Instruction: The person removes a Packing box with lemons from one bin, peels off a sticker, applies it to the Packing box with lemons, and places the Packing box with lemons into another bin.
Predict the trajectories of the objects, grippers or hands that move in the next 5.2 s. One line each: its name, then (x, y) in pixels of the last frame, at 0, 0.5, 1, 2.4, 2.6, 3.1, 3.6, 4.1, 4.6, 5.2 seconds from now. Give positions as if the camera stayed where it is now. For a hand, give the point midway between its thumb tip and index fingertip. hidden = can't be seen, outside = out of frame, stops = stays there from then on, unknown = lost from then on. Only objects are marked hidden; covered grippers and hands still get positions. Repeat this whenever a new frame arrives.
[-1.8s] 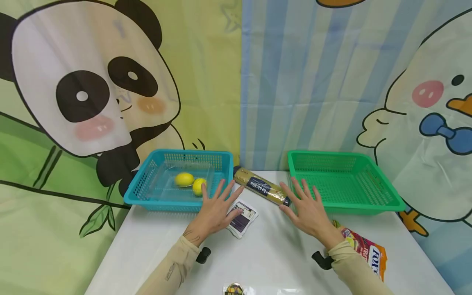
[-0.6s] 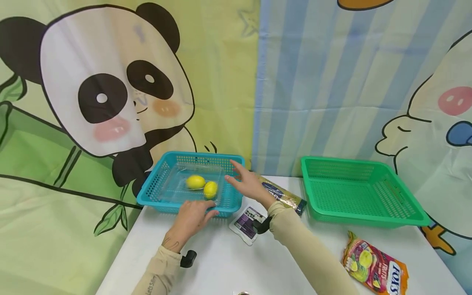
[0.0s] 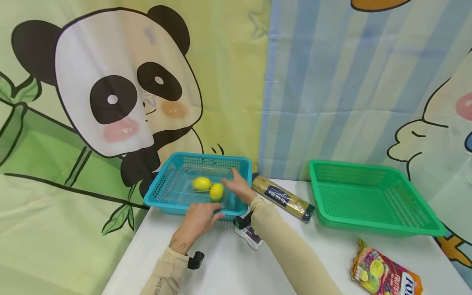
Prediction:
clear plastic box with lemons: (204, 185) (203, 185) (203, 185) (202, 177) (204, 174) (216, 164) (239, 161) (261, 170) (276, 188) (281, 211)
right hand: (224, 174) (222, 175) (220, 177) (225, 165) (228, 162) (244, 154) (272, 153) (294, 162) (309, 180) (319, 205)

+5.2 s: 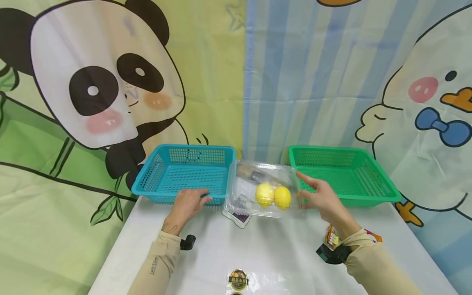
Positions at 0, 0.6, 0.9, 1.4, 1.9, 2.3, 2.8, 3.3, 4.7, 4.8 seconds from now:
clear plastic box with lemons: (263, 188) (265, 207) (268, 211) (271, 218) (272, 223) (272, 227) (271, 229) (272, 231) stops
left hand: (209, 196) (208, 197) (208, 197) (208, 197) (208, 196) (208, 196) (209, 196) (209, 196) (216, 222) (220, 234)
right hand: (296, 182) (297, 200) (299, 205) (302, 212) (303, 218) (302, 221) (302, 222) (303, 224) (297, 230) (289, 242)

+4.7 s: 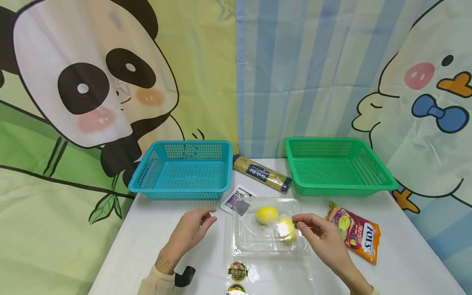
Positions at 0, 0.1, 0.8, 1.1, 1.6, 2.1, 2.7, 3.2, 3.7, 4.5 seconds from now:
round black and gold sticker: (237, 270) (237, 270) (237, 270) (237, 270) (237, 270) (242, 272) (245, 276) (244, 268) (248, 258) (264, 218)
left hand: (213, 217) (218, 229) (231, 262) (231, 263) (232, 265) (234, 266) (235, 265) (234, 267) (231, 265) (225, 233)
right hand: (294, 223) (286, 235) (258, 272) (256, 272) (254, 272) (240, 277) (233, 282) (242, 276) (249, 260) (269, 222)

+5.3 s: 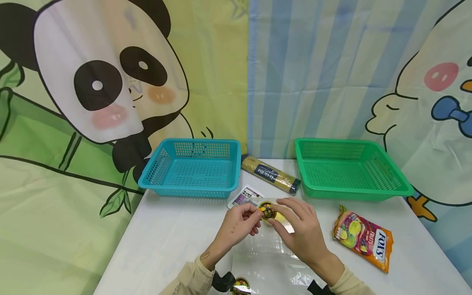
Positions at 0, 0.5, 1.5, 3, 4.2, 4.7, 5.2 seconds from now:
round black and gold sticker: (268, 211) (274, 217) (277, 222) (277, 223) hidden (277, 225) (277, 225)
left hand: (262, 217) (266, 220) (268, 222) (267, 224) (276, 229) (272, 236) (264, 231)
right hand: (269, 213) (281, 217) (286, 223) (285, 227) (276, 231) (283, 240) (289, 238)

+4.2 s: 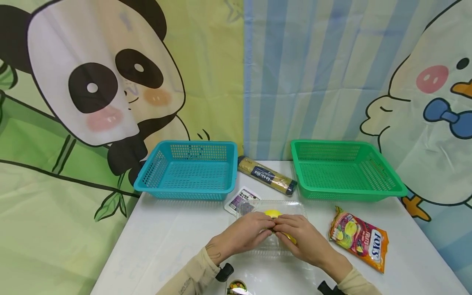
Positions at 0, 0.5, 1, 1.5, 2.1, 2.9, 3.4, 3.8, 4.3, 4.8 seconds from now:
clear plastic box with lemons: (273, 229) (273, 229) (273, 229) (273, 229) (273, 229) (273, 229) (277, 231) (277, 229) (277, 219) (283, 206)
round black and gold sticker: hidden (274, 227) (274, 226) (274, 226) (274, 226) (274, 226) (274, 226) (274, 225) (273, 216) (279, 202)
left hand: (273, 230) (269, 238) (261, 233) (254, 225) (244, 218) (249, 225) (249, 227) (247, 228) (245, 221) (249, 207)
right hand: (273, 233) (280, 241) (286, 239) (289, 234) (316, 205) (338, 191) (341, 193) stops

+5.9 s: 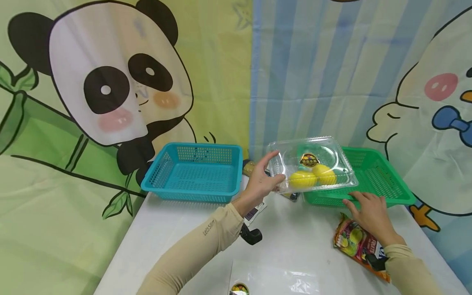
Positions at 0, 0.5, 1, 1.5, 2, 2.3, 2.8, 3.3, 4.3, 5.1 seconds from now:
clear plastic box with lemons: (310, 165) (325, 157) (334, 157) (342, 161) (345, 167) (346, 170) (344, 172) (341, 175) stops
round black and gold sticker: (309, 160) (323, 151) (332, 152) (342, 154) (345, 160) (347, 164) (345, 168) stops
left hand: (280, 164) (296, 156) (308, 155) (317, 158) (322, 163) (325, 167) (324, 170) (323, 171) (323, 174) (322, 170)

